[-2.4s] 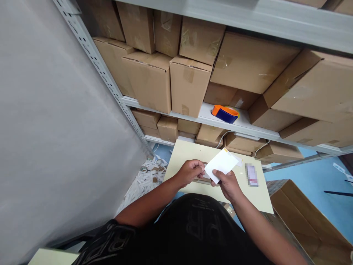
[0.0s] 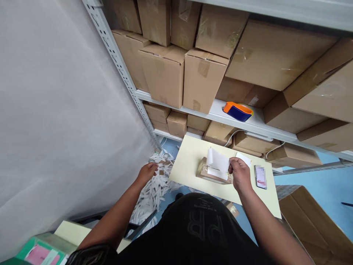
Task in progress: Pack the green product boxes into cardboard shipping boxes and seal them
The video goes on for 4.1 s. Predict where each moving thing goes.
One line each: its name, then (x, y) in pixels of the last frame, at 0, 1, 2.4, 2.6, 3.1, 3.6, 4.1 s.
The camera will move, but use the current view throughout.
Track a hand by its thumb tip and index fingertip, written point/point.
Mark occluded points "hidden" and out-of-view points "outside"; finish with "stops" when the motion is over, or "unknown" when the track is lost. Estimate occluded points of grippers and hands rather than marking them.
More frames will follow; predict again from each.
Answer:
white shipping label: (218, 160) (227, 154) (218, 168) (218, 169) (225, 165) (292, 182) outside
small taped cardboard parcel: (213, 172) (213, 172) (223, 167) (221, 167) (231, 163) (314, 188) outside
left hand: (159, 165)/(159, 168) (160, 165)/(158, 156) (207, 165)/(202, 160) (208, 169)/(205, 166) (212, 161)/(211, 157) (271, 172)/(263, 163) outside
right hand: (230, 161)/(229, 161) (233, 166)/(232, 168) (231, 175)/(232, 173) (229, 173)/(227, 175) (239, 174)/(234, 174) (311, 197)/(292, 191) outside

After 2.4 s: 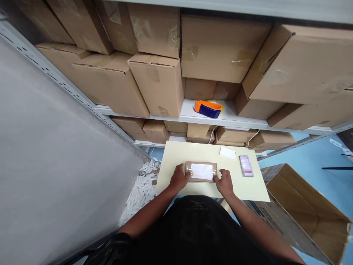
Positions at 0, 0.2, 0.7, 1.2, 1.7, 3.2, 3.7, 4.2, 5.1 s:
white shipping label: (201, 172) (201, 172) (204, 169) (268, 171) outside (320, 214) (320, 214) hidden hidden
small taped cardboard parcel: (201, 172) (199, 173) (206, 170) (297, 179) outside (319, 214) (319, 214) hidden hidden
large open cardboard box: (302, 210) (302, 210) (302, 210) (302, 210) (302, 210) hidden hidden (284, 230) (284, 230)
left hand: (189, 172)/(185, 166) (190, 175)/(189, 172) (191, 168)/(191, 162) (248, 166)/(241, 157) (341, 188)/(332, 180) (274, 222)/(271, 218) (254, 222)/(252, 220) (247, 234)/(242, 227) outside
right hand: (216, 175)/(217, 172) (213, 174)/(213, 175) (220, 175)/(217, 174) (287, 182)/(272, 179) outside unknown

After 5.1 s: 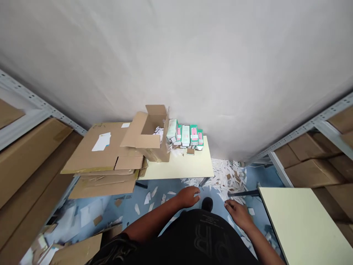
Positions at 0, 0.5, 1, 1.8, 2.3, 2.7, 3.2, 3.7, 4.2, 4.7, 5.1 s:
green product box: (172, 130) (172, 130) (174, 127) (226, 147) (296, 198) (307, 211) (326, 215) (329, 221) (330, 225) (340, 227) (341, 226)
left hand: (199, 198)/(200, 193) (183, 140)/(176, 133) (177, 134)/(174, 129) (216, 157)/(220, 149) (278, 199)/(282, 193) (296, 202)/(298, 199) (323, 209)/(341, 214) (333, 220)/(338, 218) (328, 219)/(337, 221) (347, 221)/(347, 220) (340, 217)/(347, 218)
right hand: (225, 203)/(223, 205) (218, 170)/(216, 172) unknown

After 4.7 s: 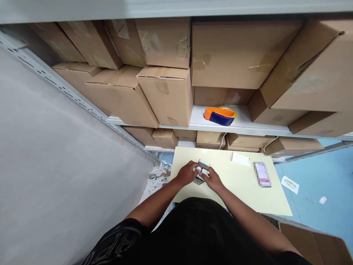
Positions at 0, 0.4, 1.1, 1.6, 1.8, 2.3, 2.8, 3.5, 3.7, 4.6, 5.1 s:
green product box: (201, 174) (201, 172) (200, 173) (198, 179) (200, 176) (198, 165) (198, 165) (198, 165) (198, 165) (198, 165) (196, 162)
white bottle with silver cap: hidden (201, 173) (200, 173) (199, 169) (194, 167) (195, 191) (180, 189) (201, 195) (205, 197) (197, 194) (216, 178)
left hand: (198, 170)/(197, 167) (195, 173)/(196, 166) (202, 180)/(198, 171) (199, 172)/(196, 164) (187, 168)/(185, 158) (183, 189)/(185, 173) (177, 183)/(179, 172) (202, 194)/(195, 182) (205, 195)/(200, 183) (200, 205)/(197, 181) (196, 156)/(194, 162)
right hand: (201, 174)/(202, 166) (203, 169)/(202, 167) (204, 181)/(199, 167) (199, 182)/(199, 165) (202, 182)/(202, 161) (206, 195)/(198, 189) (183, 207)/(186, 196) (208, 219)/(206, 199) (218, 217)/(209, 202) (212, 189)/(209, 172) (220, 168)/(224, 162)

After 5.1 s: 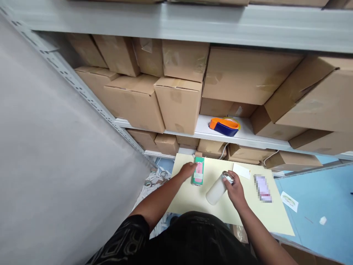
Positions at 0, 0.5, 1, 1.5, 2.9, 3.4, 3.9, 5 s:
green product box: (199, 170) (199, 170) (202, 180) (203, 183) (203, 188) (203, 188) stops
white bottle with silver cap: (219, 188) (235, 180) (211, 165) (204, 184) (203, 190) (203, 190) hidden hidden
left hand: (199, 164)/(196, 170) (199, 154)/(197, 156) (197, 176)/(196, 179) (198, 189)/(197, 189) (197, 192)/(198, 186) (199, 189)/(197, 186) (202, 194)/(202, 186) (200, 199)/(205, 193)
right hand: (224, 178)/(227, 172) (239, 172)/(241, 169) (217, 161)/(223, 154) (199, 189)/(206, 177) (205, 189)/(209, 186) (206, 193)/(208, 184) (205, 198)/(205, 189) (207, 197)/(207, 185)

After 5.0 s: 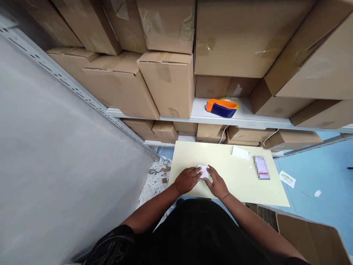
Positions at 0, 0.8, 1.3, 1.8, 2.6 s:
green product box: (204, 172) (198, 168) (185, 144) (186, 147) (186, 147)
orange and blue tape dispenser: (222, 107) (222, 107) (222, 107) (219, 108) (235, 169)
left hand: (199, 180)/(203, 175) (196, 179)/(195, 164) (186, 153)/(184, 146) (173, 187)/(175, 186) (175, 205)/(177, 202)
right hand: (206, 178)/(205, 168) (200, 180)/(200, 169) (189, 155)/(188, 147) (224, 113)/(228, 106) (236, 177)/(238, 174)

